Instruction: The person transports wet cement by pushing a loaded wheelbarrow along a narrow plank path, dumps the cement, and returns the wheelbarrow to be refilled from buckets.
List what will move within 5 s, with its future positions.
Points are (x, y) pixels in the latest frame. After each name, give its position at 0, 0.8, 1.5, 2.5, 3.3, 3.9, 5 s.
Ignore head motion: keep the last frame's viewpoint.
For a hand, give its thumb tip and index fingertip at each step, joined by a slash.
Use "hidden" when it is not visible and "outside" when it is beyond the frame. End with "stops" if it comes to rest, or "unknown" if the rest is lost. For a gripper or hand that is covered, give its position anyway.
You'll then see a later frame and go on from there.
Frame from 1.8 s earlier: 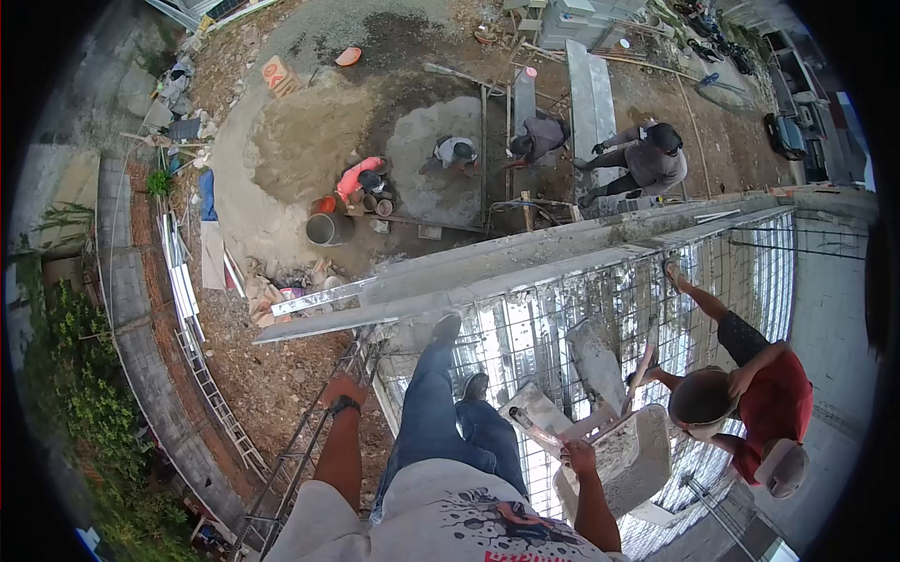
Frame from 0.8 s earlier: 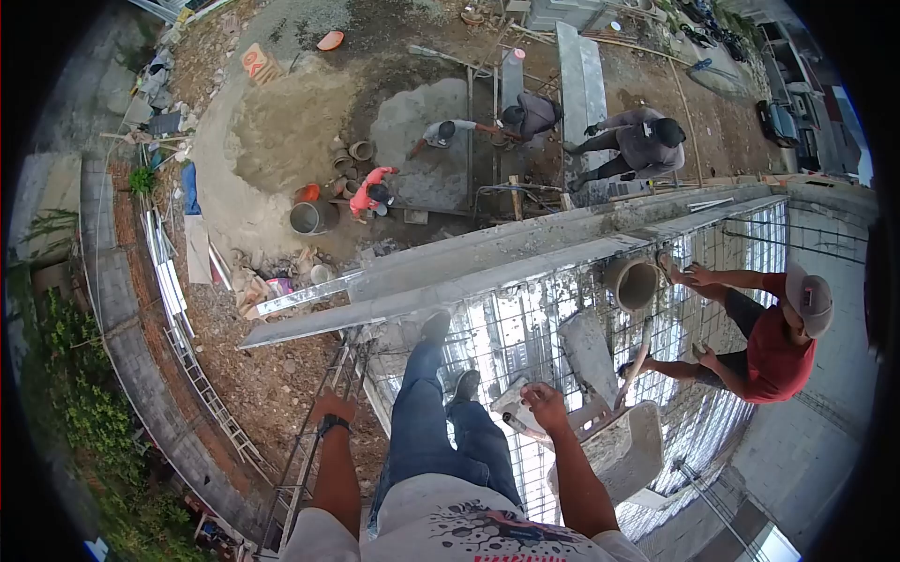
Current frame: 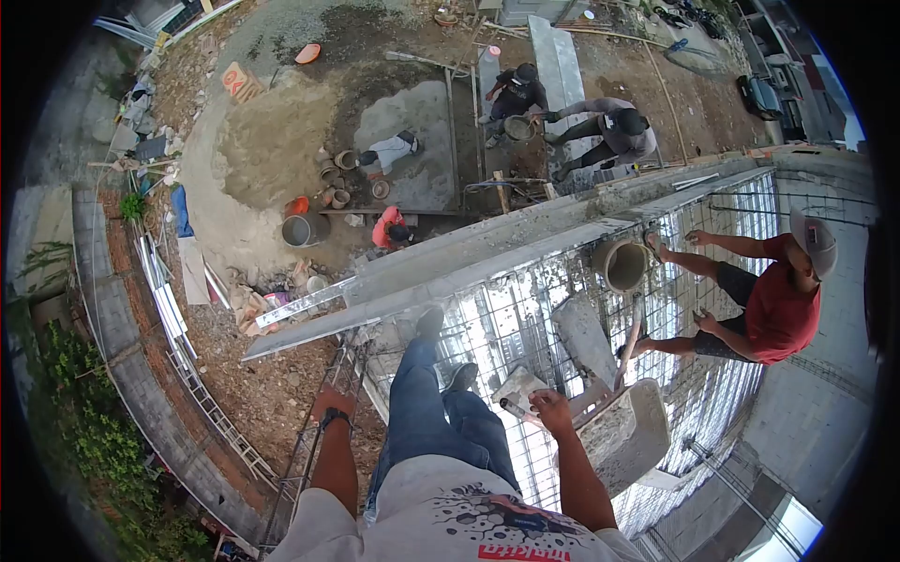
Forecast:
right hand: (532, 398)/(535, 397) (539, 395)/(539, 396) (535, 398)/(537, 399) (537, 404)/(538, 409) stops

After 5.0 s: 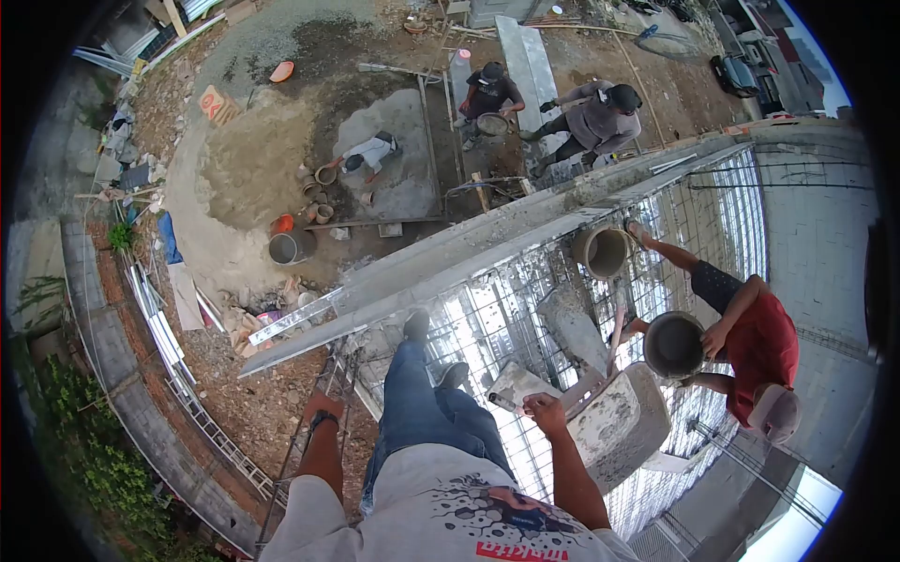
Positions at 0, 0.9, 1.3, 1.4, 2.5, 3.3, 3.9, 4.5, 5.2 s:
left hand: (340, 401)/(316, 392) (461, 339)/(445, 324) (526, 370)/(515, 352) (537, 370)/(529, 351) (577, 389)/(576, 372) (594, 343)/(594, 327) (621, 361)/(624, 347) (606, 332)/(603, 322) (614, 345)/(614, 339)
right hand: (526, 401)/(527, 401) (543, 435)/(538, 437) (524, 448)/(518, 448) (514, 446)/(508, 449) (526, 459)/(514, 458) (500, 418)/(490, 415) (489, 417)/(482, 416) (522, 427)/(513, 425) (529, 428)/(520, 424)

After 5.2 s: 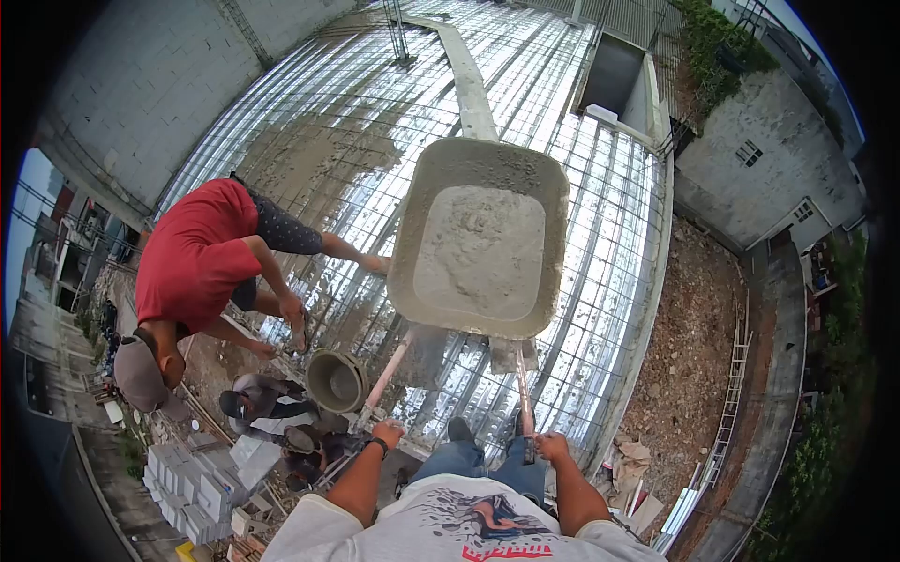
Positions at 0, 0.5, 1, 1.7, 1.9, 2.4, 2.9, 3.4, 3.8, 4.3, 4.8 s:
left hand: (405, 431)/(400, 425) (412, 429)/(409, 423) (412, 427)/(403, 426) (413, 427)/(404, 426) (413, 433)/(404, 431) (402, 426)/(393, 426) (379, 429)/(356, 416) (376, 420)/(360, 415) (373, 420)/(362, 416) stops
right hand: (534, 435)/(536, 441) (535, 437)/(537, 442) (532, 442)/(535, 445) (527, 438)/(532, 440) (525, 436)/(532, 438) (521, 442)/(524, 448) (520, 448)/(538, 444) (516, 437)/(520, 450) (515, 439)/(521, 452) (521, 430)/(519, 451) (528, 427)/(533, 448)

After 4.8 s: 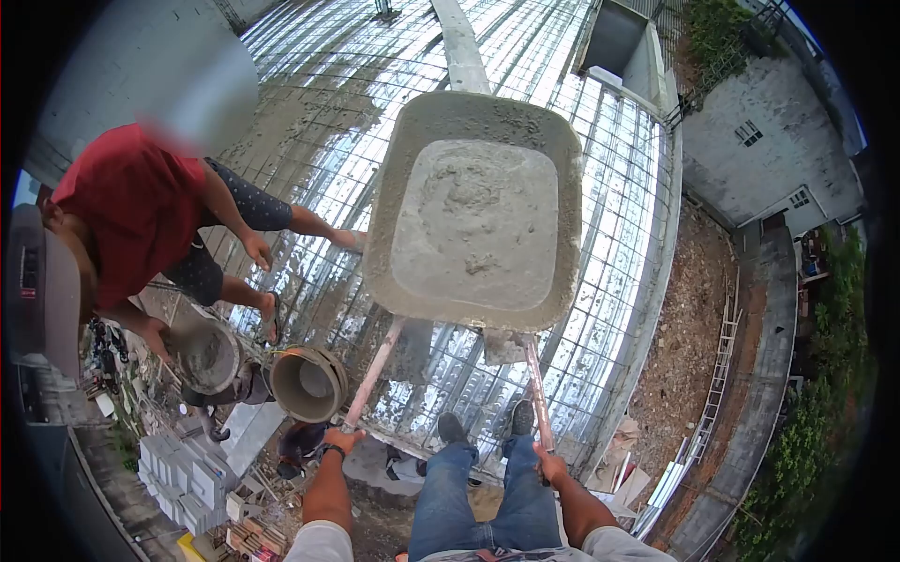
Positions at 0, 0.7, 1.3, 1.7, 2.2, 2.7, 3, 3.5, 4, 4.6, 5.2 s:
wheelbarrow with pink handles: (474, 221) (479, 210) (478, 196) (483, 164) (496, 96) (492, 34) (480, 5) outside outside outside outside
left hand: (359, 433)/(343, 438) (355, 436)/(352, 431) (352, 423)/(340, 423) (353, 397)/(340, 395) (385, 313)/(365, 319) (424, 191)/(406, 199) (432, 102)/(416, 114) (428, 48)/(420, 54) (430, 7)/(422, 13) outside outside
right hand: (536, 447)/(539, 469) (552, 440)/(552, 467) (566, 420)/(552, 455) (572, 383)/(559, 422) (602, 282)/(597, 325) (601, 133)/(609, 163) (580, 75)/(588, 101) (546, 17)/(553, 32) outside outside outside

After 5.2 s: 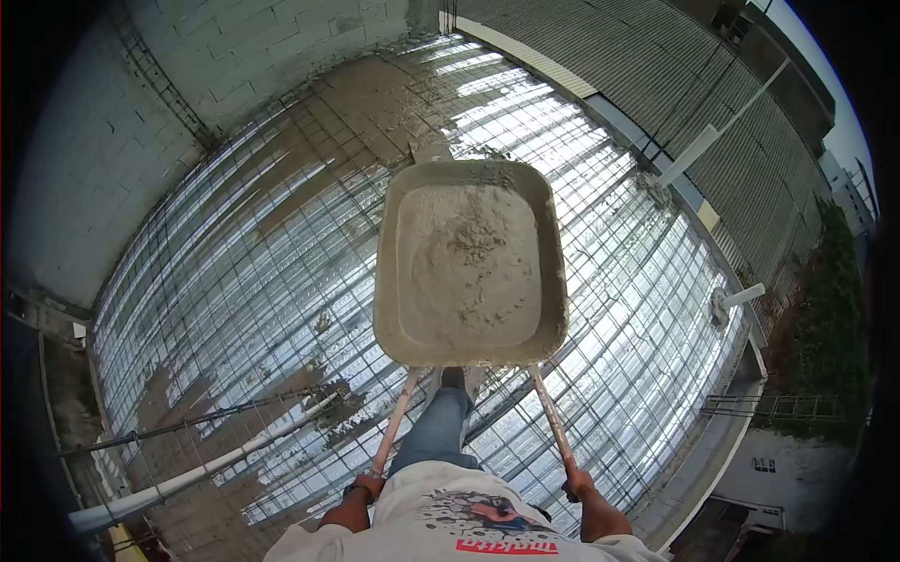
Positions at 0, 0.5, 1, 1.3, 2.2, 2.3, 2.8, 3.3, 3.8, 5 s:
wheelbarrow with pink handles: (470, 264) (458, 139) (441, 80) (421, 40) outside outside outside outside outside (395, 77)
left hand: (386, 485)/(376, 481) (409, 309)/(414, 343) (416, 222)/(408, 233) (400, 119)/(399, 139) outside outside outside outside outside (365, 190)/(364, 204)
right hand: (570, 453)/(568, 482) (585, 249)/(599, 283) (559, 124)/(575, 141) (524, 59)/(539, 63) outside outside outside outside outside (546, 127)/(547, 140)

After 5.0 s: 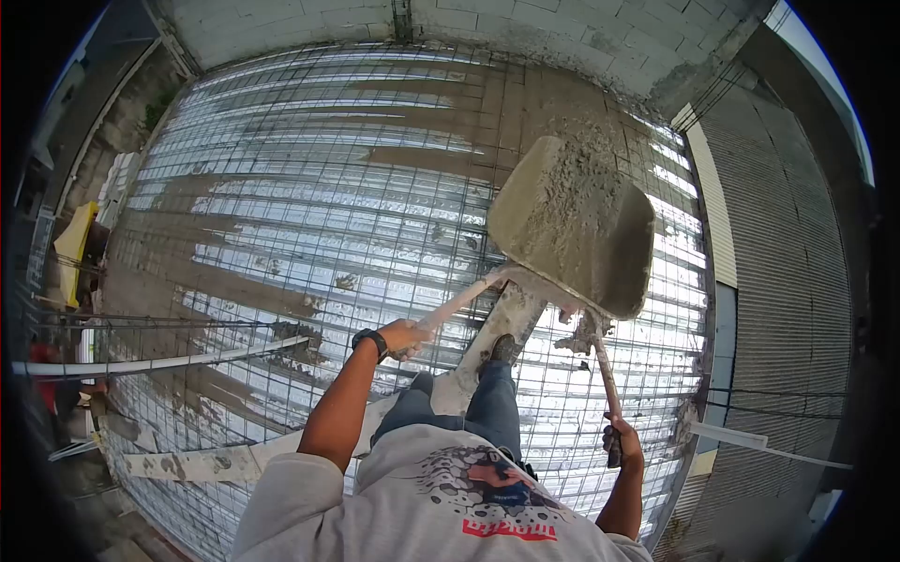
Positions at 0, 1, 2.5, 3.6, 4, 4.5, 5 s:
wheelbarrow with pink handles: (574, 229) (362, 473) (171, 531) (124, 510) (116, 504) (109, 502) (103, 497)
left hand: (432, 335)/(423, 339) (249, 493)/(246, 488) (128, 497)/(129, 490) (101, 484)/(102, 478) (93, 477)/(94, 473) (92, 477)/(94, 471) (84, 472)/(85, 468)
right hand: (615, 416)/(607, 416) outside outside (144, 542)/(143, 541) (132, 533)/(131, 531) (127, 531)/(126, 530) (118, 524)/(117, 522)

